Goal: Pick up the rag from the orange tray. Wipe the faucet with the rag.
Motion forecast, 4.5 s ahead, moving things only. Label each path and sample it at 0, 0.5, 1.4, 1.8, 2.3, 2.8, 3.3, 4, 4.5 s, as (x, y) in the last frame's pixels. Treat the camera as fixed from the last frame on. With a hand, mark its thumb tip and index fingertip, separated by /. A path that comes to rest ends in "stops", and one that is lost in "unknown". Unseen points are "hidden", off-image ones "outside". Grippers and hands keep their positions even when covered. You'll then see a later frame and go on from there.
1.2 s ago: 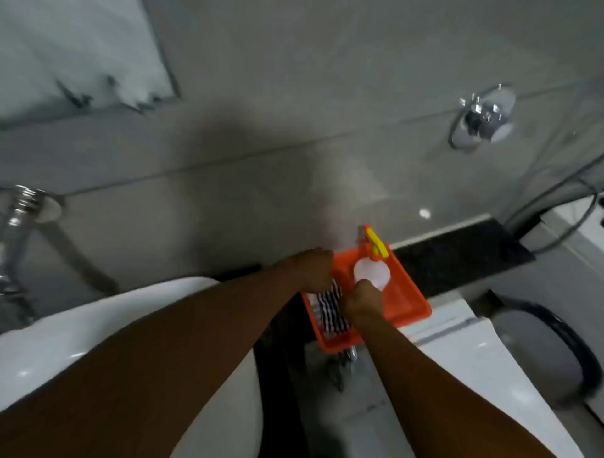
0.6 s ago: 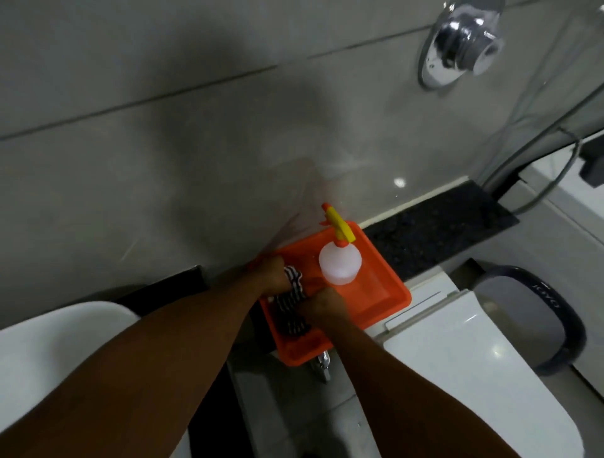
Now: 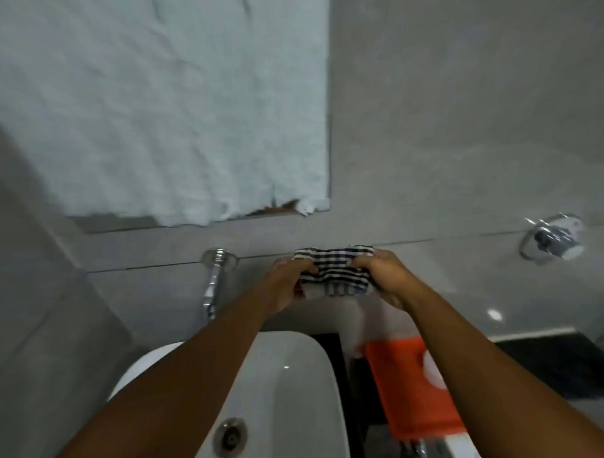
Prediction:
black and white checkered rag: (333, 271) (202, 263) (230, 258) (213, 268) (219, 292) (211, 324) (224, 266) (213, 302) (214, 347)
left hand: (317, 274)/(318, 273) (183, 260)/(169, 266) (230, 272)/(216, 267) (213, 260)/(228, 267) (221, 300)/(202, 285) (208, 328)/(213, 314) (224, 259)/(220, 266) (221, 311)/(198, 299) (226, 352)/(223, 337)
right hand: (348, 269)/(342, 261) (217, 257)/(233, 260) (270, 258)/(268, 226) (269, 258)/(268, 226) (272, 259)/(271, 225) (271, 259)/(269, 224) (268, 261)/(268, 227) (270, 263)/(267, 227) (225, 297)/(249, 261)

